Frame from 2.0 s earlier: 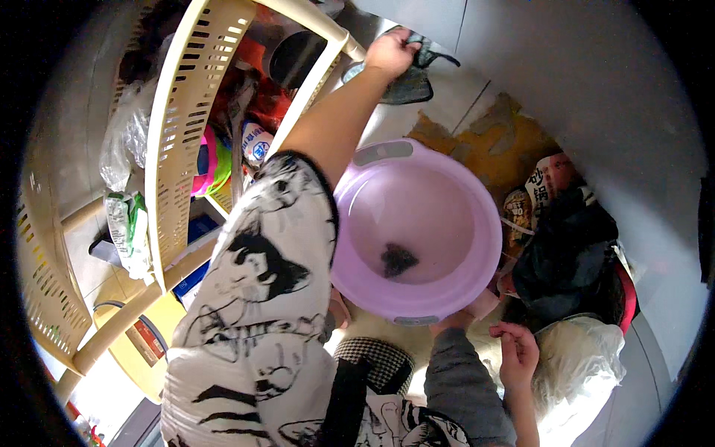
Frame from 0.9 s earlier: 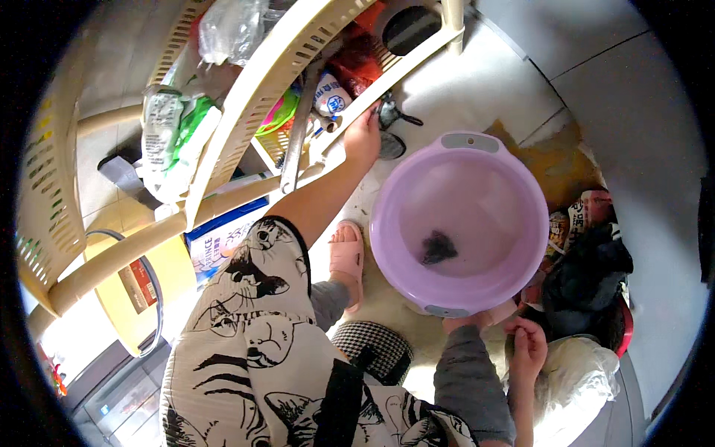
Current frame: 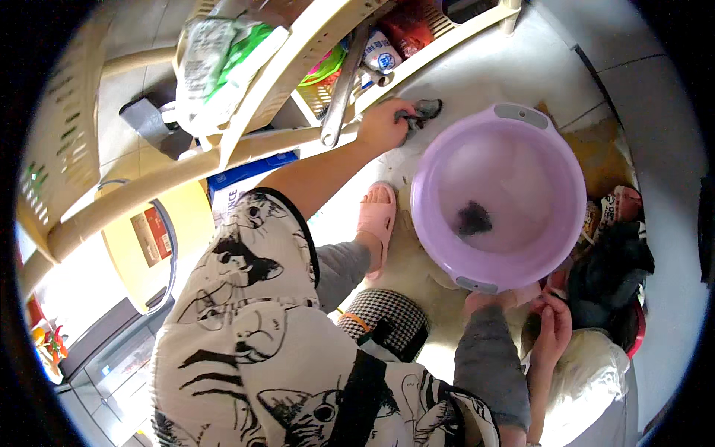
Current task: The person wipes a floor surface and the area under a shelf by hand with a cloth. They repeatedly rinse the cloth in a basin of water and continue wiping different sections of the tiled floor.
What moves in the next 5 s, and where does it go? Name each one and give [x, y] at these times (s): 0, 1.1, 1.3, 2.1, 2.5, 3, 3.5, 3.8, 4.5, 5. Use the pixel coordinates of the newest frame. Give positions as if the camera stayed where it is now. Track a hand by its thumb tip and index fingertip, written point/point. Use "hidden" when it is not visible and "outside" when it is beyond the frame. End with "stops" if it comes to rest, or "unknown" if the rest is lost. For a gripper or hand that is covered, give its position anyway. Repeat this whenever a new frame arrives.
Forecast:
grey-green cleaning cloth: [418, 113] [447, 268] [481, 264] [468, 208] stops
purple plastic basin: [498, 199] [498, 199] [498, 199] [498, 199] [495, 205] [490, 221] stops
steel wool scourer: [473, 219] [473, 219] [473, 219] hidden hidden [494, 257] [519, 250] [499, 244] [503, 243] [511, 234]
left hand: [401, 121]/[411, 113] [498, 184]/[491, 158] [523, 205]/[520, 172] [468, 168]/[481, 139] [430, 171]/[439, 133] [419, 210]/[423, 177] [396, 154]/[401, 148] [382, 158]/[380, 156] [287, 246]/[285, 245] [363, 208]/[363, 207]
right hand: [548, 306]/[545, 295] outside outside [489, 239]/[485, 224] [472, 241]/[474, 216] [493, 267]/[501, 247] [515, 242]/[525, 230] [497, 240]/[506, 229] [499, 242]/[509, 227] [511, 237]/[517, 222]

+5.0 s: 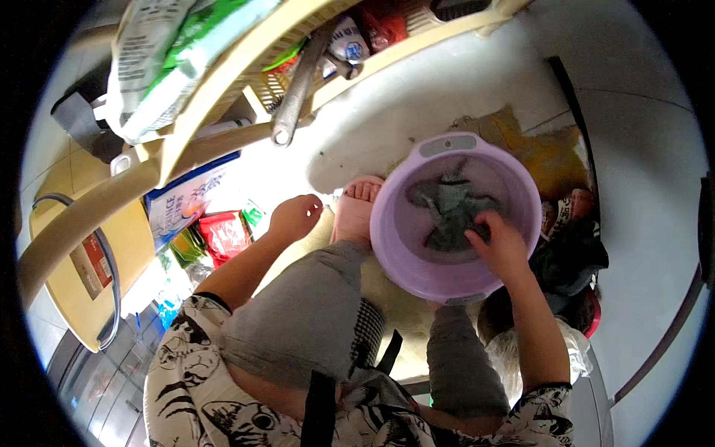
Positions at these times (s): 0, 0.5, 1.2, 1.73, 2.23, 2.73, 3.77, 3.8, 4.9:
steel wool scourer: [478, 234] [534, 75] [490, 71] [532, 66] [455, 106] [518, 111] [547, 76] [546, 74] [472, 48]
left hand: [317, 205]/[317, 203] [322, 212]/[321, 210] [321, 217]/[321, 213] [317, 217]/[317, 213] [331, 215]/[332, 211] [326, 220]/[328, 215] [317, 220]/[318, 216] [317, 221]/[318, 217] [326, 210]/[326, 207]
right hand: [477, 235]/[483, 220] [531, 76]/[541, 69] [503, 90]/[502, 70] [529, 84]/[522, 74] [479, 114]/[468, 104] [532, 124]/[524, 112] [548, 85]/[552, 66] [549, 88]/[554, 70] [471, 50]/[475, 47]

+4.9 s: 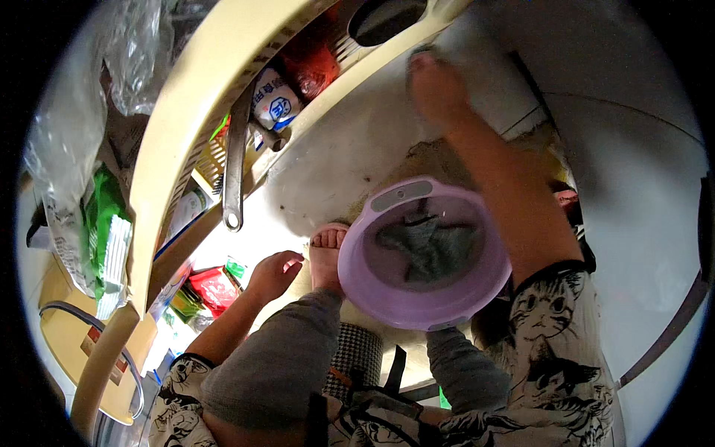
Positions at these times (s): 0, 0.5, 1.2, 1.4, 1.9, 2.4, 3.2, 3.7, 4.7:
steel wool scourer: [421, 56] [438, 59] [425, 54] [436, 50] [437, 59] [437, 67] [339, 159] [373, 132] [309, 145]
left hand: [300, 262]/[300, 257] [303, 261]/[303, 256] [305, 262]/[305, 257] [297, 255]/[298, 249] [301, 258]/[301, 251] [295, 263]/[296, 258] [305, 250]/[306, 244] [305, 252]/[307, 245] [300, 253]/[300, 247]
right hand: [417, 63]/[422, 57] [444, 78]/[442, 57] [396, 68]/[396, 53] [397, 71]/[399, 56] [440, 82]/[434, 55] [441, 87]/[425, 71] [367, 169]/[350, 171] [389, 151]/[373, 140] [314, 151]/[311, 136]

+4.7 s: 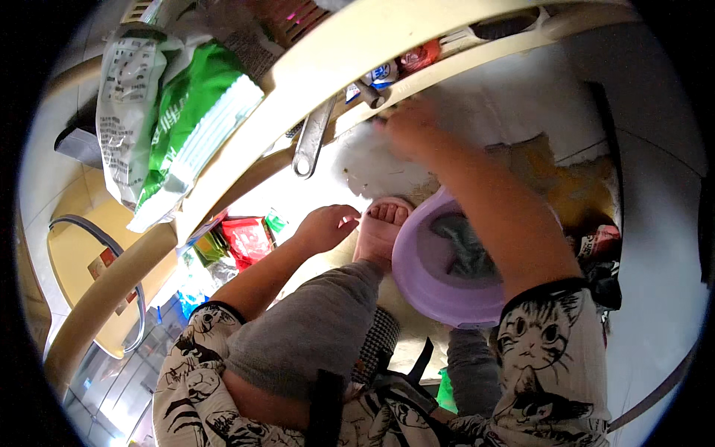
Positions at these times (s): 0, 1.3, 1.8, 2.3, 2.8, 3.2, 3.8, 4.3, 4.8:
steel wool scourer: [387, 116] [533, 110] [556, 117] [571, 110] [588, 107] [544, 87] [563, 132] [561, 279] [508, 314]
left hand: [353, 220]/[354, 214] [358, 217]/[358, 212] [356, 220]/[356, 213] [356, 221]/[356, 214] [359, 221]/[360, 214] [352, 218]/[353, 212] [370, 218]/[370, 213] [417, 229]/[424, 220] [435, 253]/[446, 245]
right hand: [391, 123]/[390, 108] [527, 133]/[522, 102] [551, 133]/[544, 102] [562, 135]/[557, 103] [569, 124]/[564, 94] [531, 104]/[526, 77] [554, 141]/[552, 121] [551, 237]/[558, 221] [507, 290]/[515, 268]

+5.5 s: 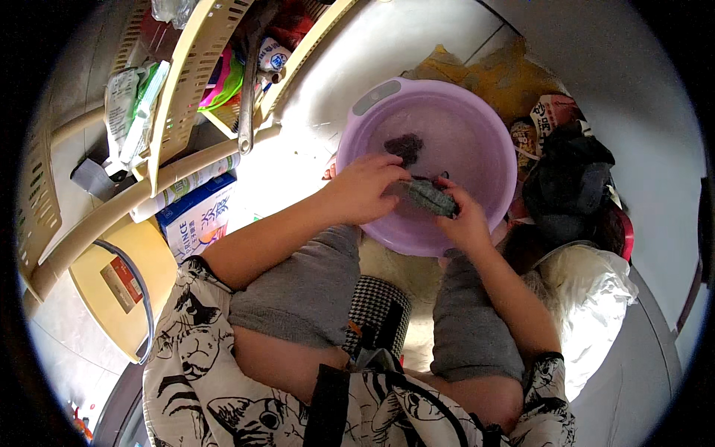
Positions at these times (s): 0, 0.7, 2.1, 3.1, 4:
grey-green cleaning cloth: [427, 196] [418, 206] [431, 217] [410, 192] [469, 98]
left hand: [398, 194]/[407, 171] [415, 171]/[430, 197] [414, 227]/[418, 221] [404, 211]/[411, 179] [496, 192]/[502, 159]
right hand: [438, 215]/[440, 191] [431, 213]/[434, 182] [426, 228]/[430, 198] [452, 201]/[456, 178] [536, 162]/[501, 130]

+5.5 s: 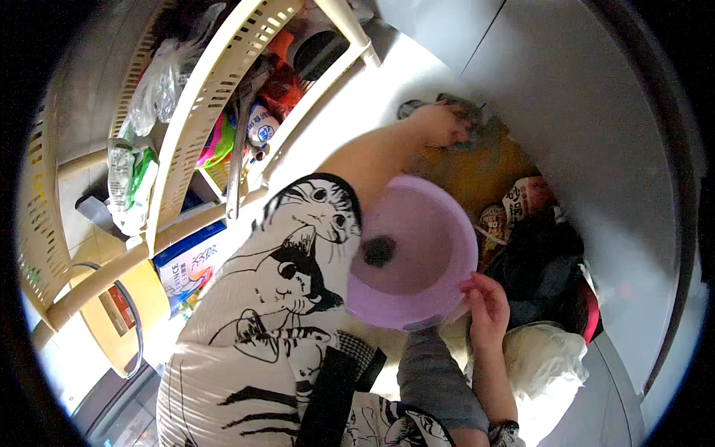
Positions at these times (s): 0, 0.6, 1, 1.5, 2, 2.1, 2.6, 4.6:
grey-green cleaning cloth: [449, 115] [330, 137] [374, 91] [360, 91] [307, 152] [334, 142] [371, 136] [374, 100]
left hand: [455, 136]/[466, 129] [341, 116]/[348, 112] [376, 101]/[377, 87] [367, 91]/[351, 85] [323, 166]/[315, 148] [348, 160]/[349, 142] [379, 159]/[390, 148] [387, 122]/[395, 107]
right hand: [470, 290]/[471, 275] [465, 287]/[465, 273] [467, 287]/[467, 274] [461, 289]/[460, 279] [451, 285]/[449, 274] [450, 286]/[449, 276] [432, 146]/[432, 128] [499, 300]/[498, 288]

